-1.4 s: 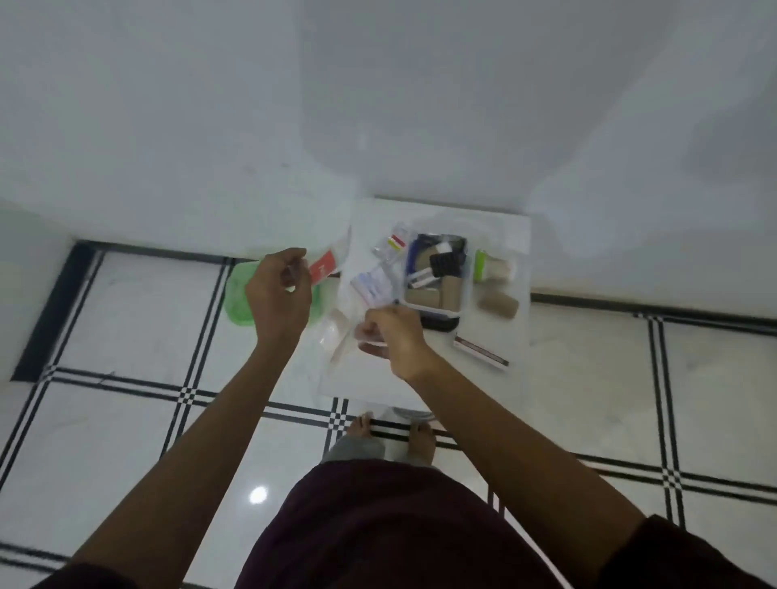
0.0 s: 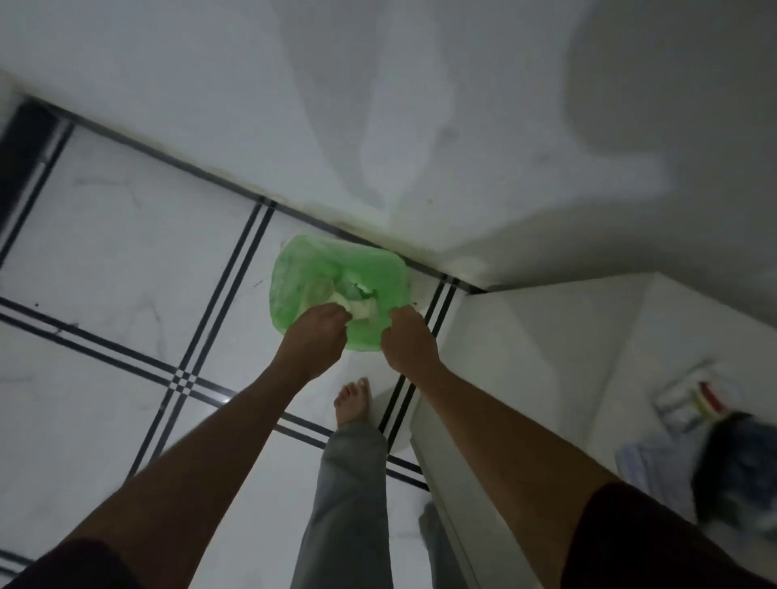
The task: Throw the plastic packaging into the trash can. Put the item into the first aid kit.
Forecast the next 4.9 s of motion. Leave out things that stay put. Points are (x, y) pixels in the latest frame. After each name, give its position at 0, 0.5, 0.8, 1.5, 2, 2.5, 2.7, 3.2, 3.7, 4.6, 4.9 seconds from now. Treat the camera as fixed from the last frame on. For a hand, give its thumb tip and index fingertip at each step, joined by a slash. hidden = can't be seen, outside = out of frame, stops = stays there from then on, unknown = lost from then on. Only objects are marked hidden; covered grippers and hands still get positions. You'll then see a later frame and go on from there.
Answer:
small brown bottle with green label: (596, 546) (596, 546) (596, 546) (624, 562) (642, 574) outside outside outside stops
blue and white antiseptic bandage strips: (656, 471) (656, 471) (656, 471) (656, 471) (656, 471) (656, 471) (656, 471) (656, 471) (657, 485) (613, 473) (619, 486)
left hand: (336, 332)/(344, 319) outside outside outside/(641, 583) outside/(661, 583) outside outside outside (736, 551)/(718, 491) (644, 533)/(633, 461) (637, 527)/(637, 492)
right hand: (393, 327)/(394, 317) outside/(702, 561) outside outside outside outside outside outside outside outside outside

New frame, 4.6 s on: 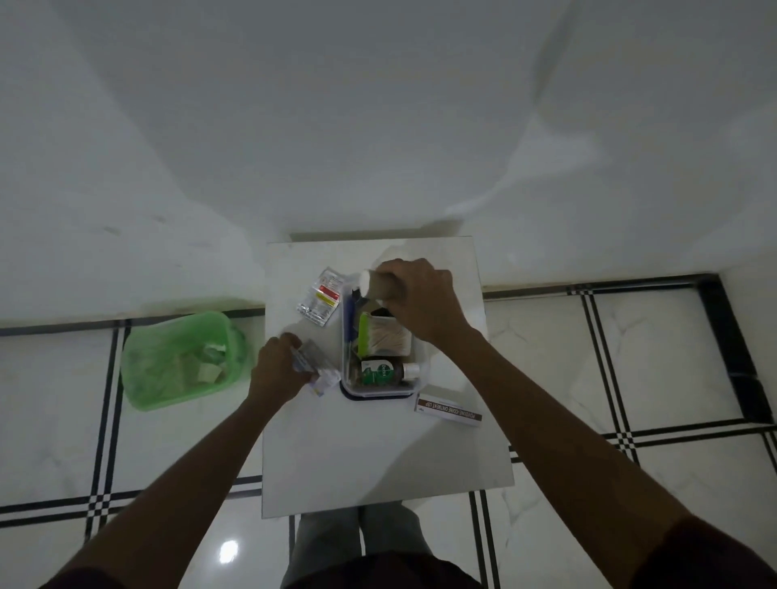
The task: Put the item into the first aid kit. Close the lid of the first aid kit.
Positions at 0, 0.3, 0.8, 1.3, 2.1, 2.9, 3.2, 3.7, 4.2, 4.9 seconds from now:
tan bandage roll: (384, 285) (380, 297) (387, 305) hidden hidden hidden hidden hidden hidden hidden
blue and white antiseptic bandage strips: (314, 364) (315, 369) (274, 311) (389, 299) stops
white and maroon ointment box: (448, 409) (448, 409) (448, 409) (448, 409) (460, 367) (374, 370) (383, 369) (385, 378) hidden hidden
silver pill strip with red and yellow stripes: (323, 298) (323, 298) (323, 298) (323, 298) (325, 296) (320, 298) (318, 290) (392, 375) (393, 400) (393, 400)
black first aid kit lid: (379, 392) (379, 392) (379, 392) (379, 392) (379, 392) (379, 392) (379, 392) (379, 392) (379, 392) (445, 337)
clear plastic first aid box: (382, 336) (382, 336) (382, 336) (382, 336) (382, 336) (382, 336) (382, 336) (382, 336) (382, 336) (366, 346)
left hand: (317, 384)/(296, 349) (311, 383)/(297, 363) (255, 323)/(270, 308) (383, 299)/(383, 297) (325, 305)/(306, 288) (314, 298)/(311, 291) (311, 287)/(307, 276) (399, 336)/(399, 326) (347, 348)/(349, 338) (325, 360)/(335, 346)
right hand: (388, 300)/(382, 270) (389, 304)/(376, 288) (410, 302)/(404, 287) (440, 347)/(439, 333) (461, 384)/(465, 358) (394, 379)/(378, 361) (408, 361)/(413, 332) (414, 375)/(421, 357) (432, 377)/(440, 369) (446, 363)/(454, 337)

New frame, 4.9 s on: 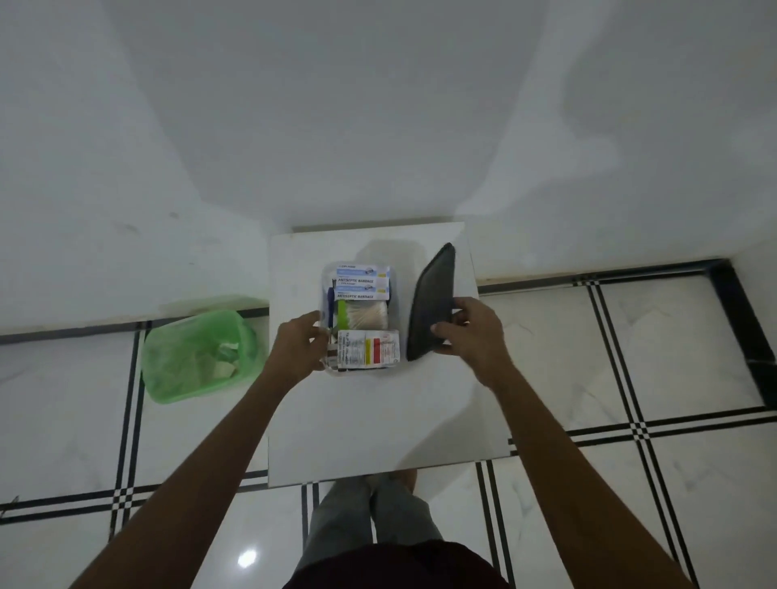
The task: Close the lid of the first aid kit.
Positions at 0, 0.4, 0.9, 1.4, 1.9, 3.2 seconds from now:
black first aid kit lid: (431, 301) (382, 309) (370, 317) (369, 313) stops
left hand: (324, 331)/(333, 318) (339, 305)/(340, 327) (338, 329)/(328, 323) (328, 330)/(332, 324) (325, 314)/(329, 329) (356, 288)/(337, 260)
right hand: (435, 328)/(443, 306) (347, 369)/(360, 343) (411, 349)/(415, 350) (403, 351)/(411, 349) (398, 330)/(408, 319) (374, 299)/(395, 261)

